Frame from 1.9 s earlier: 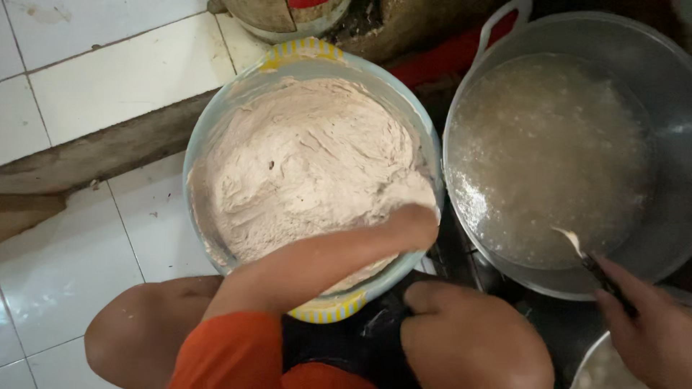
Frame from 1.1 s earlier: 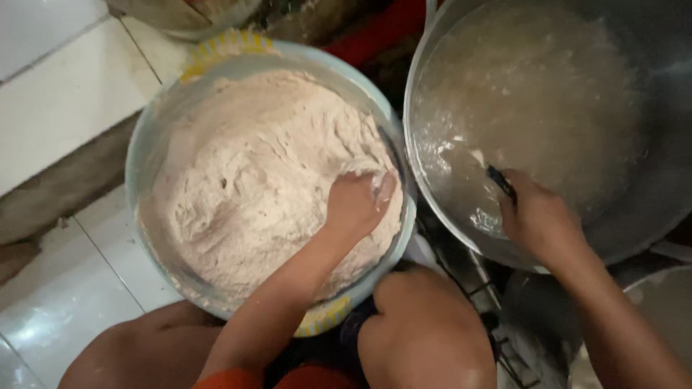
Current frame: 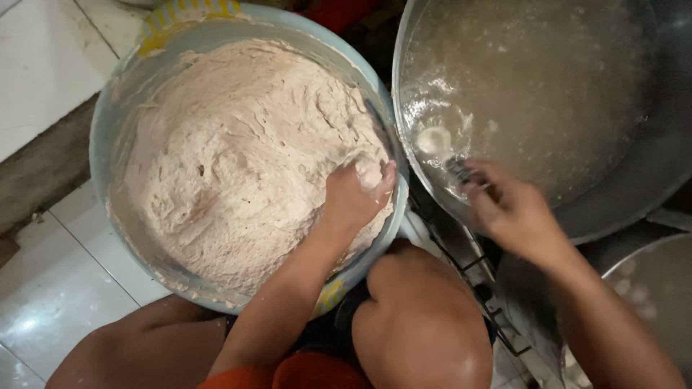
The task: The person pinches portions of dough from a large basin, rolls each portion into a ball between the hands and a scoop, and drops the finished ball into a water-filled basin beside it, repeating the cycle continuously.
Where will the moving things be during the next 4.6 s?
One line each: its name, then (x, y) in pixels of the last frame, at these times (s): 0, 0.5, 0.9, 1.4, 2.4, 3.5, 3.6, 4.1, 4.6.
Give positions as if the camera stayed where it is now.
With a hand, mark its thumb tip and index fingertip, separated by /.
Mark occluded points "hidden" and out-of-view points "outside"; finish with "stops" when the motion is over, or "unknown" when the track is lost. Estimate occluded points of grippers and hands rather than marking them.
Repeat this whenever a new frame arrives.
small white scoop with black handle: (454, 165) (412, 193) (457, 130) (414, 188) (404, 190) (433, 163) (421, 177) (450, 158) (405, 190)
pale dough ball: (369, 173) (391, 171) hidden hidden hidden hidden hidden hidden hidden
pale dough ball: hidden hidden hidden hidden hidden (371, 165) (379, 171) (427, 140) hidden
left hand: (394, 169)/(381, 167) (394, 184)/(379, 157) (395, 158)/(381, 176) (399, 173)/(391, 165) (392, 171)/(382, 163) (398, 164)/(381, 165) (398, 169)/(383, 164) (400, 171)/(382, 163) (393, 167)/(386, 164)
right hand: (472, 194)/(467, 168) (437, 212)/(423, 192) (467, 150)/(472, 124) (435, 214)/(432, 190) (428, 212)/(422, 189) (453, 187)/(449, 168) (438, 204)/(435, 181) (465, 181)/(466, 155) (423, 211)/(413, 178)

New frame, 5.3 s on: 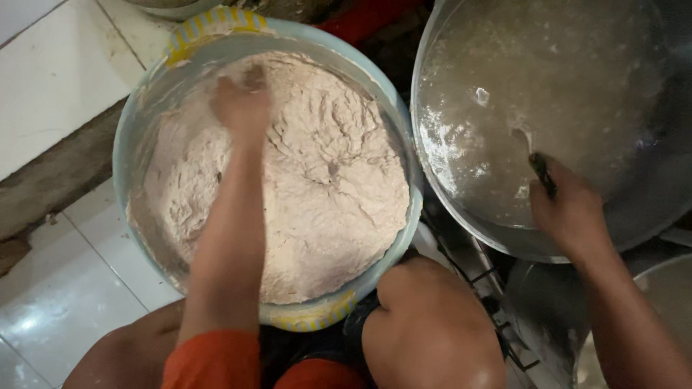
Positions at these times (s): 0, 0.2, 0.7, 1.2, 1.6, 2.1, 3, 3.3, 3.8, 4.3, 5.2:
small white scoop with black handle: (535, 160) (533, 181) (579, 244) (566, 176) (523, 191) (543, 189) (441, 216) (466, 208) (446, 216) (495, 196) (467, 178)
pale dough ball: hidden hidden hidden hidden hidden hidden (411, 195) (450, 182) hidden hidden hidden
pale dough ball: hidden hidden hidden hidden hidden hidden hidden hidden (410, 200) (471, 176) hidden
left hand: (258, 40)/(225, 57) (395, 100)/(365, 77) (448, 235)/(442, 212) (366, 158)/(366, 145) (238, 139)/(221, 120) (331, 114)/(278, 95) (417, 198)/(409, 191) (416, 194)/(385, 181) (422, 203)/(410, 186) (429, 202)/(400, 190) (400, 191)/(360, 170)
right hand: (535, 182)/(541, 154) (535, 205)/(542, 176) (574, 270)/(585, 243) (547, 191)/(564, 162) (514, 211)/(527, 175) (530, 206)/(537, 178) (459, 240)/(453, 207) (481, 234)/(476, 200) (456, 241)/(455, 207) (503, 219)/(507, 182) (472, 200)/(466, 176)

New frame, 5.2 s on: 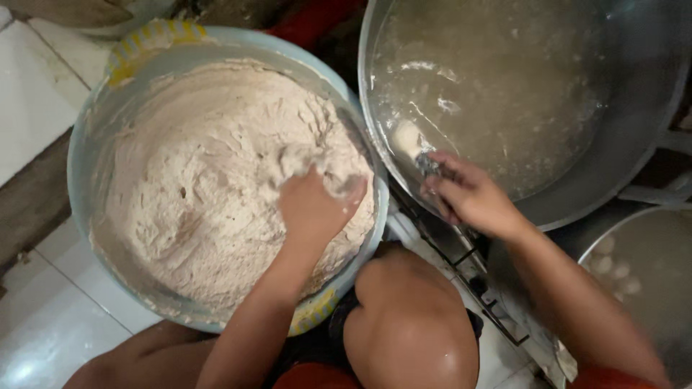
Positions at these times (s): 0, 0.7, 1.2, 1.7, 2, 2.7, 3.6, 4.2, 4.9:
small white scoop with black handle: (424, 161) (448, 125) (391, 195) (425, 159) (386, 195) (401, 177) (418, 106) (398, 163) (416, 121)
pale dough ball: hidden (350, 178) (367, 175) hidden hidden hidden hidden hidden hidden
pale dough ball: hidden hidden hidden hidden hidden (355, 182) (404, 81) hidden hidden
pale dough ball: hidden hidden hidden hidden hidden hidden hidden (347, 171) (390, 111)
left hand: (360, 181)/(321, 166) (372, 172)/(364, 169) (372, 179)/(356, 173) (374, 172)/(358, 170) (372, 176)/(365, 168) (373, 175)/(356, 166) (354, 93)/(320, 73) (369, 160)/(354, 160) (374, 162)/(356, 157)
right hand: (430, 181)/(423, 159) (451, 153)/(452, 133) (411, 212)/(399, 186) (439, 180)/(435, 155) (405, 213)/(394, 186) (418, 198)/(414, 168) (420, 128)/(422, 99) (419, 178)/(414, 154) (426, 141)/(422, 110)

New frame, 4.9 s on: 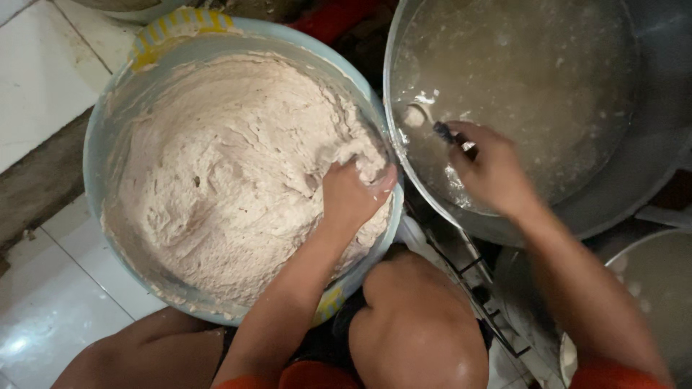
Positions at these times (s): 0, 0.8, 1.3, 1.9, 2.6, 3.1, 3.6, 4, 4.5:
small white scoop with black handle: (439, 128) (427, 142) (407, 183) (441, 110) (446, 159) (410, 194) (444, 178) (414, 208) (455, 182)
pale dough ball: hidden hidden (371, 177) (427, 87) hidden hidden hidden hidden hidden
pale dough ball: hidden hidden hidden hidden (364, 174) (388, 172) hidden hidden hidden
pale dough ball: hidden hidden hidden hidden hidden hidden (370, 179) (392, 186) hidden
left hand: (393, 166)/(375, 159) (394, 174)/(378, 171) (388, 176)/(378, 171) (383, 221)/(352, 196) (387, 162)/(377, 167) (384, 181)/(372, 170) (394, 173)/(381, 170) (396, 187)/(381, 180) (399, 182)/(384, 184)
right hand: (448, 148)/(446, 117) (442, 165)/(437, 134) (426, 202)/(421, 174) (442, 126)/(439, 99) (449, 179)/(457, 163) (429, 214)/(420, 189) (457, 199)/(455, 173) (430, 230)/(420, 204) (463, 204)/(463, 174)

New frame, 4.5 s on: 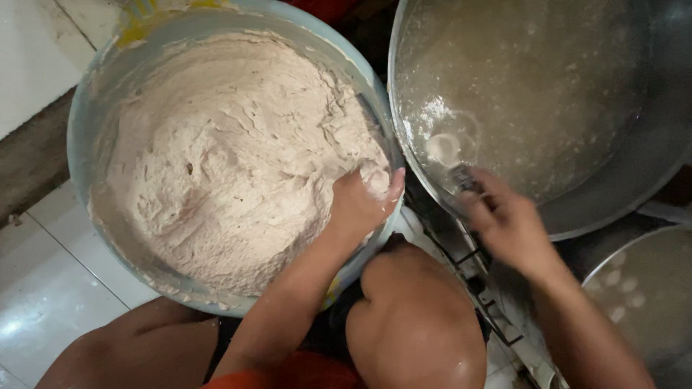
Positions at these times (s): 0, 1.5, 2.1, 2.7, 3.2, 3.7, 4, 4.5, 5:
small white scoop with black handle: (458, 174) (549, 173) (478, 160) (416, 204) (443, 191) (425, 197) (483, 148) (478, 173) (422, 206)
pale dough ball: hidden hidden (362, 167) (394, 182) hidden hidden hidden hidden hidden
pale dough ball: hidden hidden hidden hidden (373, 180) (407, 173) (459, 136) hidden hidden
pale dough ball: hidden hidden hidden hidden hidden hidden hidden (373, 186) (401, 183)
left hand: (400, 173)/(385, 175) outside (382, 159)/(371, 155) (396, 175)/(378, 171) (399, 177)/(384, 175) (387, 187)/(354, 159) (377, 189)/(339, 166) (397, 178)/(378, 178) (397, 189)/(378, 178)
right hand: (466, 197)/(466, 166) (547, 198)/(564, 174) (485, 185)/(485, 158) (437, 230)/(424, 200) (454, 218)/(453, 184) (441, 222)/(429, 193) (496, 177)/(494, 144) (481, 194)/(488, 175) (444, 229)/(431, 205)

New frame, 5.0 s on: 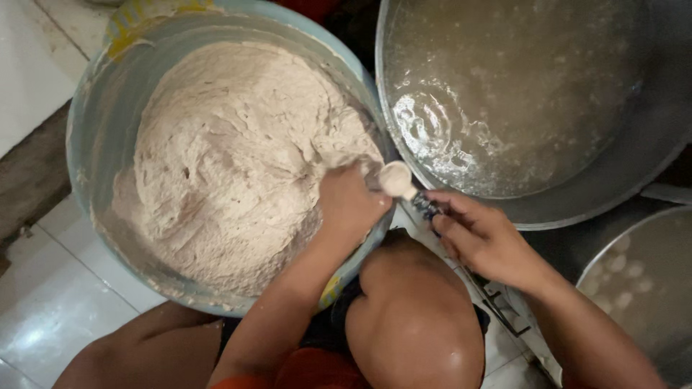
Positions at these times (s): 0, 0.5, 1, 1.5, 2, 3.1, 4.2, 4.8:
small white scoop with black handle: (417, 200) (436, 182) (421, 164) (467, 71) (405, 174) (396, 181) (396, 174) (441, 68)
pale dough ball: hidden (369, 179) (402, 137) hidden hidden hidden hidden hidden
left hand: (391, 184)/(372, 174) (392, 173)/(368, 166) (376, 162)/(358, 156) (383, 147)/(372, 152) (384, 161)/(374, 152) (384, 164)/(370, 156) (357, 166)/(326, 150) (379, 171)/(339, 149)
right hand: (440, 223)/(426, 199) (456, 206)/(449, 177) (438, 185)/(426, 160) (470, 93)/(473, 66) (423, 196)/(420, 166) (419, 201)/(407, 175) (421, 192)/(407, 172) (443, 87)/(455, 74)

